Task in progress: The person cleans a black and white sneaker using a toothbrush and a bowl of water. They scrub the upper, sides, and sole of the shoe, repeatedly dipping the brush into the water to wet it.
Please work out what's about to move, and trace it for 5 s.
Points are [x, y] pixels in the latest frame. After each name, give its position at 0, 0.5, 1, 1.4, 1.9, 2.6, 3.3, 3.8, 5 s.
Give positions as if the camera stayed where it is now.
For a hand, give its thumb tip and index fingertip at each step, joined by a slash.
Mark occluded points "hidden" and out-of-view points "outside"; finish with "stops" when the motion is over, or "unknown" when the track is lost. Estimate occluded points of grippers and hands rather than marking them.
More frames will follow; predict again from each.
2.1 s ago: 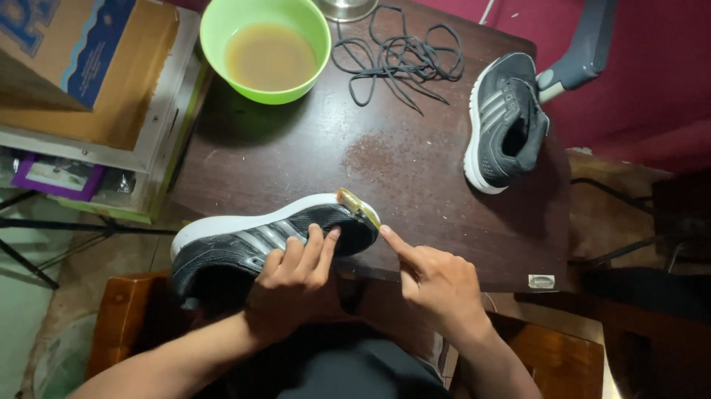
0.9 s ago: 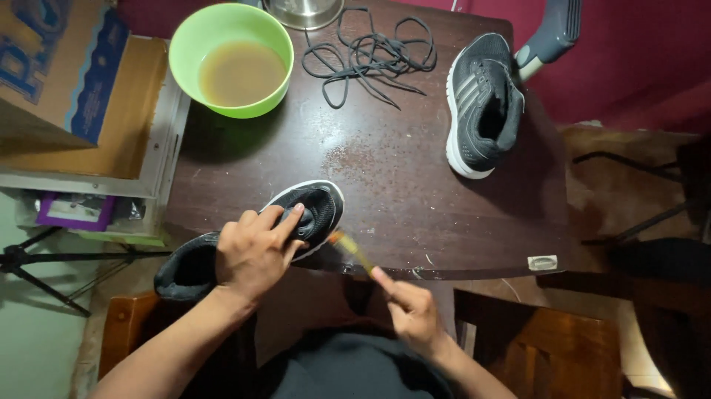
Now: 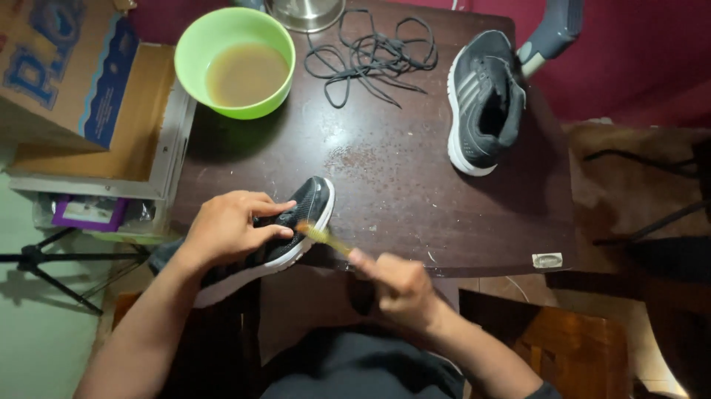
black and white sneaker: [253, 246] [250, 248] [248, 249] [251, 249] [254, 246] [256, 252] [265, 229] [266, 236] [267, 245]
yellow toothbrush with orange tip: [333, 243] [344, 231] [351, 208] [346, 202] [357, 197] [357, 201] [372, 224] [378, 228] [330, 223]
left hand: [292, 232]/[294, 205] [287, 234]/[291, 210] [286, 234]/[289, 209] [285, 235]/[288, 209] [281, 236]/[287, 211] [285, 245]/[291, 215] [304, 238]/[324, 233] [313, 248]/[327, 238] [326, 260]/[315, 259]
right hand: [384, 274]/[354, 257] [391, 259]/[359, 237] [401, 243]/[366, 220] [389, 228]/[352, 205] [395, 235]/[369, 206] [390, 233]/[365, 203] [423, 274]/[388, 238] [430, 286]/[394, 243] [360, 248]/[349, 236]

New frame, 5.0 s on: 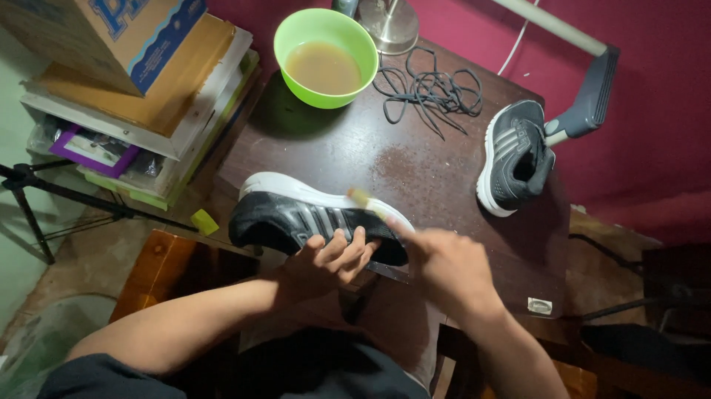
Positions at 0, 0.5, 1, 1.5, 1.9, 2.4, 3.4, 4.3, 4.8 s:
black and white sneaker: [320, 219] [323, 218] [357, 205] [346, 208] [324, 216] [316, 201] [321, 208] stops
yellow toothbrush with orange tip: [383, 215] [430, 202] [461, 240] [447, 213] [380, 79] [369, 54] [357, 67] [376, 189] [352, 248]
left hand: [370, 248]/[362, 244] [370, 250]/[367, 244] [351, 231]/[370, 238] [354, 217]/[367, 187] [337, 199]/[329, 174] [328, 171]/[320, 168] [337, 179]/[332, 172] [338, 178]/[335, 171] [329, 179]/[334, 175]
right hand: [408, 242]/[395, 232] [457, 256]/[432, 217] [472, 277]/[469, 253] [454, 249]/[454, 219] [403, 109]/[381, 82] [389, 78]/[368, 53] [380, 105]/[364, 77] [396, 233]/[383, 206] [384, 290]/[370, 263]

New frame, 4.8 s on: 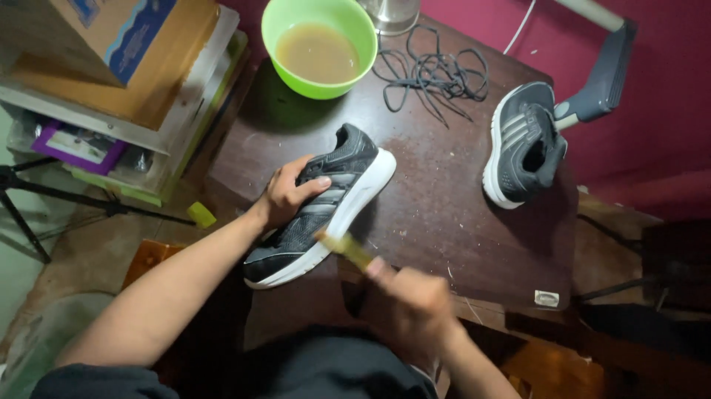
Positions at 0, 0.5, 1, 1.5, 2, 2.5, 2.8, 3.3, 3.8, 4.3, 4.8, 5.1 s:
black and white sneaker: [322, 208] [324, 208] [322, 212] [323, 210] [324, 209] [319, 210] [307, 205] [318, 199] [357, 205] [389, 234] [381, 222] [367, 220]
yellow toothbrush with orange tip: [353, 253] [416, 174] [377, 223] [335, 270] [392, 209] [441, 164] [421, 176] [451, 169] [457, 238] [487, 228] [382, 311] [398, 303]
left hand: [325, 180]/[330, 172] [334, 181]/[332, 172] [336, 183]/[332, 174] [327, 184]/[331, 173] [335, 180]/[331, 166] [335, 179]/[331, 164] [320, 179]/[312, 177] [376, 147]/[344, 144] [367, 201]/[358, 190] [374, 250]/[377, 247] [328, 294]/[338, 247] [319, 272]/[313, 243]
right hand: [388, 296]/[372, 269] [444, 216]/[429, 190] [416, 267]/[389, 240] [373, 308]/[359, 281] [421, 262]/[407, 227] [461, 207]/[450, 178] [449, 219]/[431, 186] [465, 215]/[456, 185] [483, 281]/[468, 252] [490, 268]/[501, 250] [427, 347]/[406, 325] [434, 336]/[422, 313]

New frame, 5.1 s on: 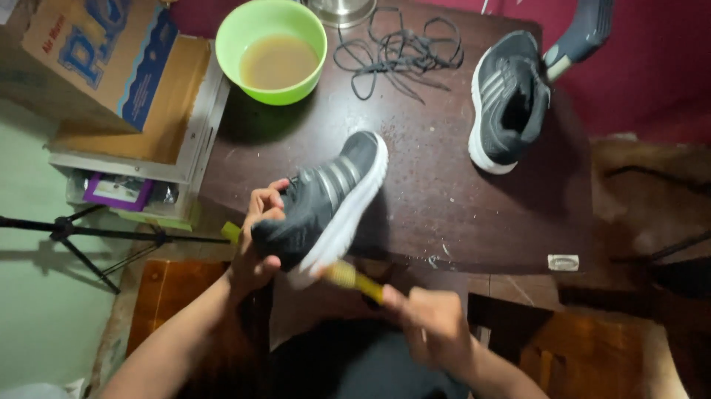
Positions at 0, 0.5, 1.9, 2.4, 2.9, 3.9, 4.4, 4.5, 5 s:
black and white sneaker: [324, 208] [323, 210] [324, 214] [327, 214] [334, 220] [304, 201] [297, 195] stops
yellow toothbrush with orange tip: [364, 285] [400, 199] [325, 270] [363, 208] [377, 203] [410, 171] [413, 163] [389, 181] [403, 167]
left hand: [271, 262]/[282, 238] [269, 272]/[274, 240] [269, 270]/[279, 245] [265, 269]/[279, 242] [281, 292]/[278, 248] [230, 247]/[257, 226] [216, 235]/[266, 204] [215, 237]/[268, 198] [217, 230]/[266, 204]
right hand: [406, 314]/[387, 291] [425, 245]/[416, 216] [383, 310]/[345, 283] [410, 254]/[380, 219] [414, 241]/[386, 215] [427, 199]/[428, 222] [433, 207]/[425, 180] [421, 230]/[408, 199] [423, 202]/[413, 178]

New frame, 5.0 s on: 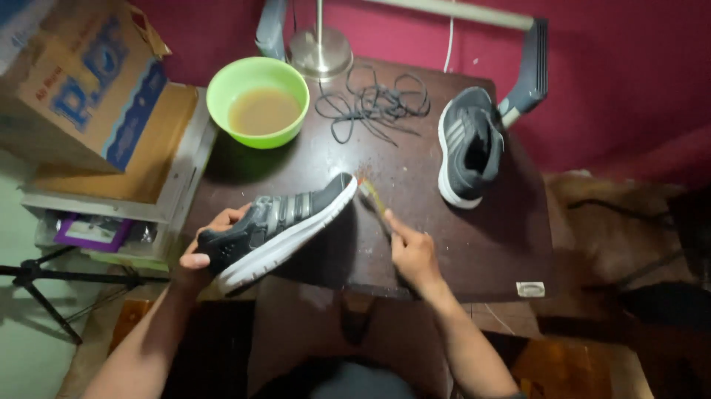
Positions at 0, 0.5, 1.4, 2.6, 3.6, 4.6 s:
black and white sneaker: [278, 229] [271, 225] [267, 219] [301, 246] [284, 239] [269, 233]
yellow toothbrush with orange tip: [379, 204] [374, 191] [363, 191] [383, 192] [353, 118] [289, 101]
left hand: [201, 266]/[250, 240] [201, 250]/[250, 215] [177, 245]/[191, 243] [242, 301]/[239, 284] [235, 226]/[297, 234] [222, 216]/[272, 216]
right hand: [398, 236]/[388, 214] [392, 234]/[383, 207] [373, 244]/[365, 217] [369, 205]/[346, 197] [362, 157]/[362, 142] [319, 126]/[299, 102]

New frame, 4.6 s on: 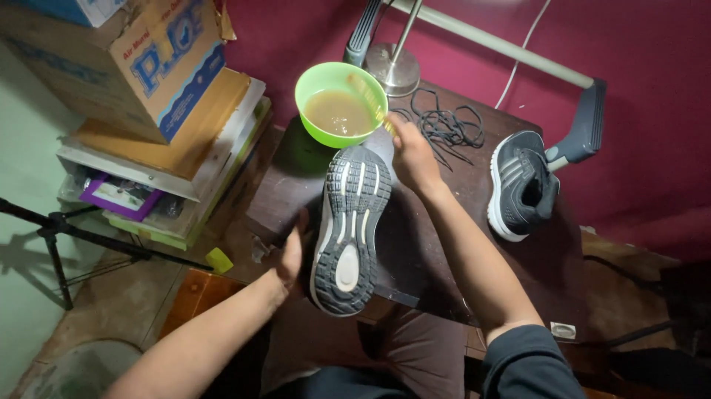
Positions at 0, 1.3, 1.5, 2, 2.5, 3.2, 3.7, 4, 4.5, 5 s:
black and white sneaker: [349, 229] [359, 245] [366, 260] [369, 267] [372, 263] [371, 269] [373, 288] [380, 286] [377, 285] [373, 281]
yellow toothbrush with orange tip: [377, 110] [388, 257] [404, 246] [392, 279] [420, 239] [437, 225] [450, 235] [452, 235] [434, 255] [425, 264]
left hand: [314, 205]/[350, 213] [342, 219]/[367, 240] [346, 237]/[370, 254] [352, 241]/[377, 262] [360, 229]/[374, 263] [356, 239]/[374, 267] [359, 267]/[365, 268] [361, 268]/[370, 269] [360, 264]/[375, 269] [352, 258]/[364, 273]
right hand: [398, 138]/[387, 112] [425, 276]/[408, 272] [439, 279]/[424, 261] [441, 299]/[421, 280] [447, 281]/[430, 259] [460, 268]/[445, 243] [465, 287]/[458, 257] [467, 292]/[454, 264] [457, 303]/[443, 279] [439, 313]/[447, 280]

